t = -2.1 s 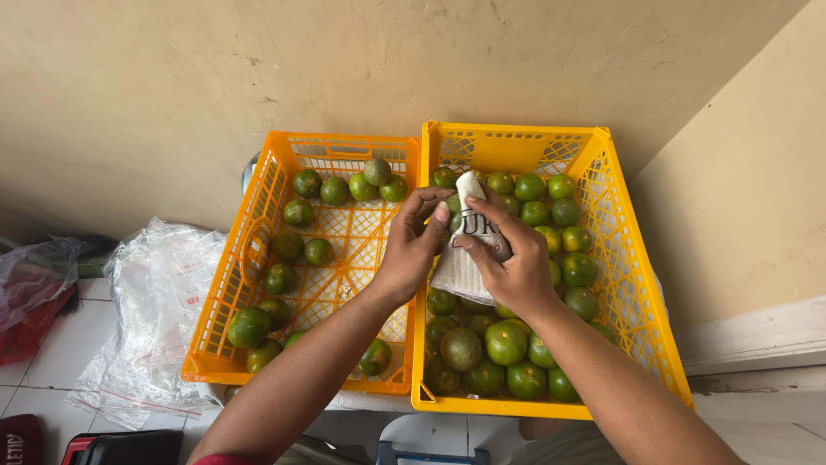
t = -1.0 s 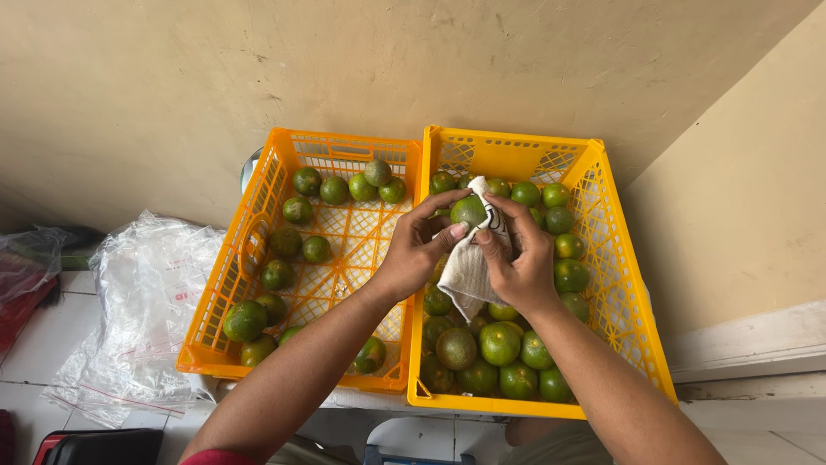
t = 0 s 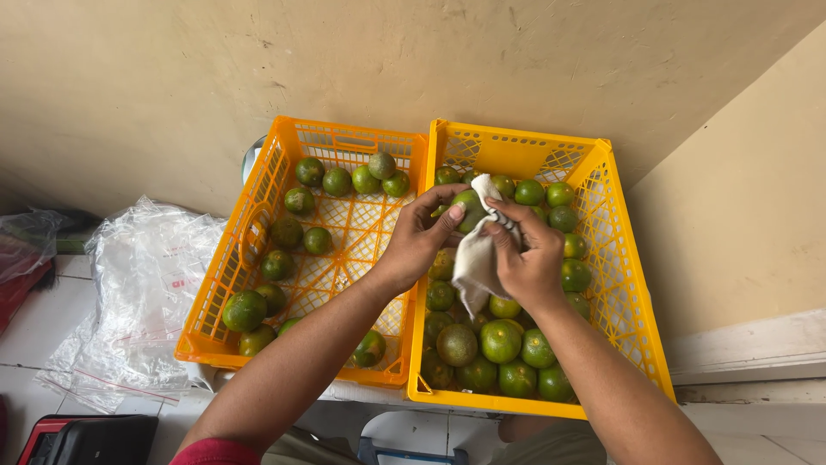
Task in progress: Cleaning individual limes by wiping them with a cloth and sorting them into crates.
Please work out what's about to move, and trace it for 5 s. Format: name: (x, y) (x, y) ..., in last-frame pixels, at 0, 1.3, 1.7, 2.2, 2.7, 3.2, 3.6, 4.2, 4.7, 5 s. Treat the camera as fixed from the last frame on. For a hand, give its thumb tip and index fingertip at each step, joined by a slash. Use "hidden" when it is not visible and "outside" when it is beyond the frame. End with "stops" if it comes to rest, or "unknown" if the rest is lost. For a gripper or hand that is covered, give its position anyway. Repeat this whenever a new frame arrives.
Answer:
white printed cloth: (480, 251) (479, 246) (475, 243) (481, 246) (478, 253) (478, 253) (482, 260) (483, 220) (485, 178) (415, 225)
dark green lime: (469, 209) (467, 207) (464, 204) (474, 208) (474, 213) (473, 211) (479, 218) (459, 212) (362, 147) (390, 161)
left hand: (461, 205)/(468, 188) (457, 214)/(461, 190) (453, 207)/(459, 186) (463, 215)/(468, 192) (465, 214)/(471, 195) (471, 224)/(476, 189) (473, 225)/(480, 192) (461, 211)/(455, 191) (357, 147)/(339, 135) (400, 167)/(381, 133)
right hand: (491, 221)/(492, 203) (499, 222)/(495, 205) (497, 221)/(488, 205) (510, 213)/(501, 194) (502, 220)/(492, 186) (501, 220)/(491, 180) (506, 218)/(490, 188) (470, 233)/(474, 192) (493, 213)/(477, 197) (431, 258)/(421, 245)

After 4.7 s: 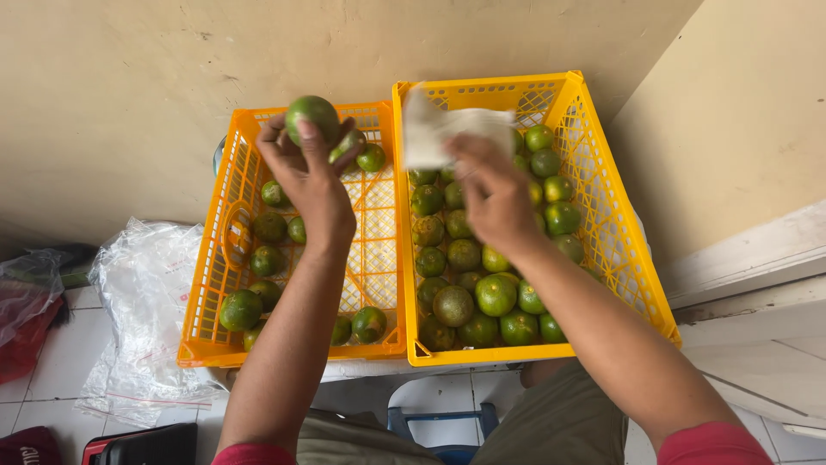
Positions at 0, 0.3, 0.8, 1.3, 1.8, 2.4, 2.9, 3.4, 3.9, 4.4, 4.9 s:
white printed cloth: (452, 132) (391, 194) stops
dark green lime: (312, 121) (345, 131) (445, 181) (535, 233) (580, 297) stops
small bright green lime: (298, 230) (298, 230) (298, 230) (298, 230) (298, 230) (298, 230) (298, 230) (302, 235) (305, 241) (309, 246) (293, 224)
left hand: (305, 123)/(288, 114) (356, 135)/(331, 103) (467, 215)/(435, 161) (506, 261)/(509, 214) (546, 319)/(553, 284) (544, 315)/(552, 280) (537, 297)/(539, 260) (323, 269)/(321, 238) (277, 296)/(265, 269) (284, 279)/(270, 254) (294, 226)/(292, 218)
right hand: (462, 165)/(442, 152) (410, 223)/(398, 213) (451, 180)/(444, 154) (525, 247)/(521, 217) (581, 301)/(568, 283) (580, 302)/(567, 279) (553, 280)/(546, 258) (375, 237)/(366, 215) (304, 271)/(287, 228) (316, 260)/(295, 229) (293, 249)/(281, 206)

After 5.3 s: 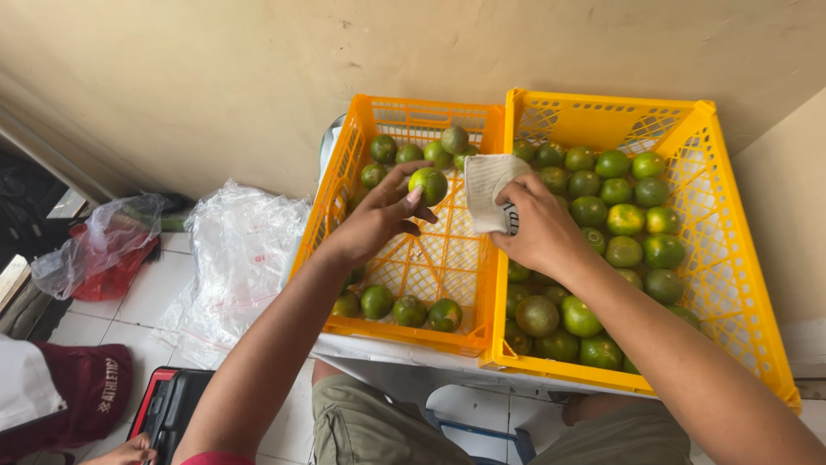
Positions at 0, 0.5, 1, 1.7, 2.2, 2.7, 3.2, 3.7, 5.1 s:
white printed cloth: (492, 191) (577, 183) (570, 183) (558, 207) (563, 218) stops
small bright green lime: (427, 186) (552, 160) (552, 177) (538, 170) (555, 174) (558, 178) (564, 178) (557, 174) (555, 178)
left hand: (421, 191)/(430, 166) (556, 173)/(554, 151) (564, 195)/(566, 147) (536, 169)/(544, 155) (563, 195)/(555, 151) (562, 198)/(558, 153) (552, 185)/(560, 151) (552, 189)/(553, 152) (557, 190)/(548, 159)
right hand: (493, 238)/(501, 204) (635, 148)/(591, 144) (577, 181)/(579, 148) (555, 195)/(562, 155) (587, 175)/(573, 150) (600, 178)/(571, 197) (608, 160)/(575, 192) (601, 176)/(587, 142) (580, 180)/(573, 153)

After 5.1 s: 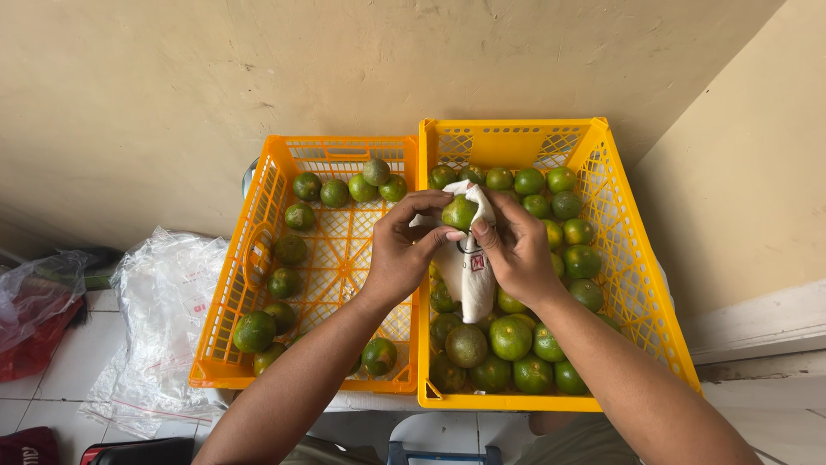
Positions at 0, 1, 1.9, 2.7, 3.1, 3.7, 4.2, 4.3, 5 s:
white printed cloth: (471, 258) (477, 248) (481, 256) (473, 242) (473, 251) (463, 222) (466, 244) (461, 222) (475, 249)
small bright green lime: (460, 213) (454, 216) (457, 220) (456, 214) (460, 220) (441, 211) (448, 213) (441, 216) (448, 220)
left hand: (460, 227)/(448, 197) (461, 233)/(453, 188) (466, 239)/(454, 196) (462, 229)/(454, 192) (465, 237)/(457, 203) (440, 213)/(436, 190) (433, 214)/(439, 195) (438, 212)/(444, 192) (449, 218)/(456, 196)
right hand: (476, 218)/(467, 191) (470, 226)/(469, 189) (475, 216)/(467, 190) (490, 206)/(473, 169) (488, 209)/(464, 191) (464, 230)/(450, 206) (463, 226)/(460, 197) (458, 236)/(451, 209) (473, 221)/(463, 207)

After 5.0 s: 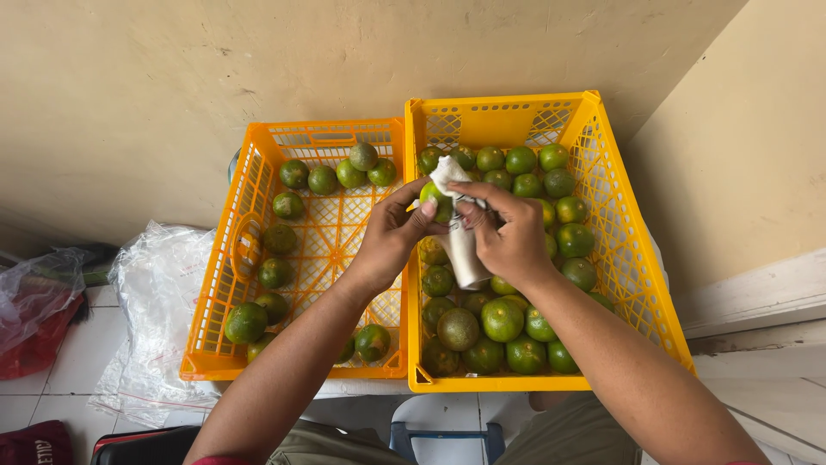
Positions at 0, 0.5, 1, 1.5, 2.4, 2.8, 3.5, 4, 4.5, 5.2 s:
white printed cloth: (462, 230) (454, 216) (400, 205) (412, 184) (405, 190) stops
small bright green lime: (435, 201) (409, 173) (326, 147) (389, 173) (469, 238) (463, 281) (457, 287) stops
yellow-green lime: (345, 349) (345, 349) (345, 349) (345, 349) (345, 349) (345, 349) (345, 349) (345, 349) (345, 349) (331, 332)
left hand: (436, 200)/(443, 176) (409, 177)/(405, 155) (326, 150)/(306, 136) (395, 168)/(376, 159) (458, 264)/(455, 211) (430, 289)/(444, 283) (418, 299)/(437, 295) (416, 269)/(428, 258) (333, 322)/(344, 299) (313, 348)/(319, 328)
right hand: (459, 201)/(448, 187) (469, 205)/(457, 179) (401, 246)/(382, 221) (419, 220)/(408, 194) (458, 251)/(460, 226) (454, 285)/(455, 264) (443, 267)/(449, 264) (450, 225)/(448, 215) (396, 264)/(391, 258) (338, 352)/(340, 325)

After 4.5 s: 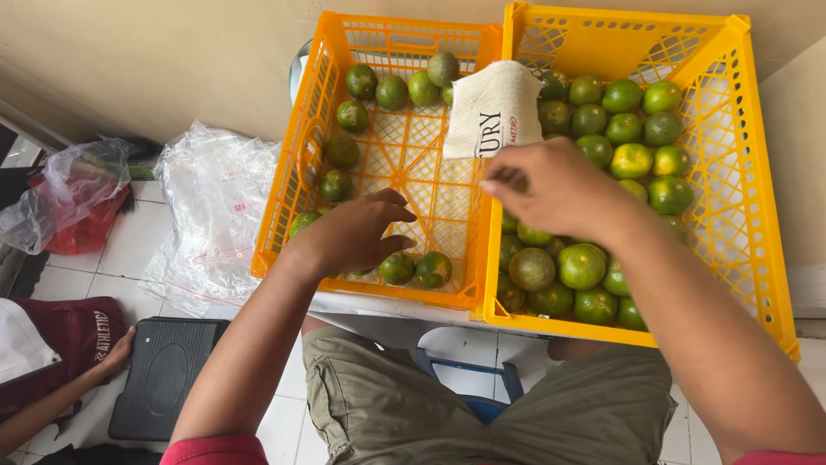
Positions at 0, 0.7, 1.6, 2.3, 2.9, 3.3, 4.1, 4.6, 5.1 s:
white printed cloth: (494, 112) (494, 112) (487, 104) (572, 109) (572, 161) (569, 126) (563, 162) (567, 161) (572, 158)
yellow-green lime: (396, 267) (394, 254) (428, 106) (542, 93) (566, 112) (536, 97) (558, 105) (549, 116) (551, 115)
left hand: (409, 243)/(419, 222) (372, 268)/(378, 249) (426, 102)/(423, 76) (553, 103)/(552, 63) (568, 135)/(577, 83) (539, 102)/(546, 68) (546, 112)/(549, 59) (534, 108)/(547, 94) (543, 113)/(557, 100)
right hand: (493, 190)/(485, 183) (403, 274)/(404, 248) (486, 142)/(494, 118) (584, 113)/(587, 60) (622, 92)/(594, 66) (571, 124)/(585, 74) (610, 102)/(598, 64) (606, 104)/(590, 81) (612, 105)/(594, 90)

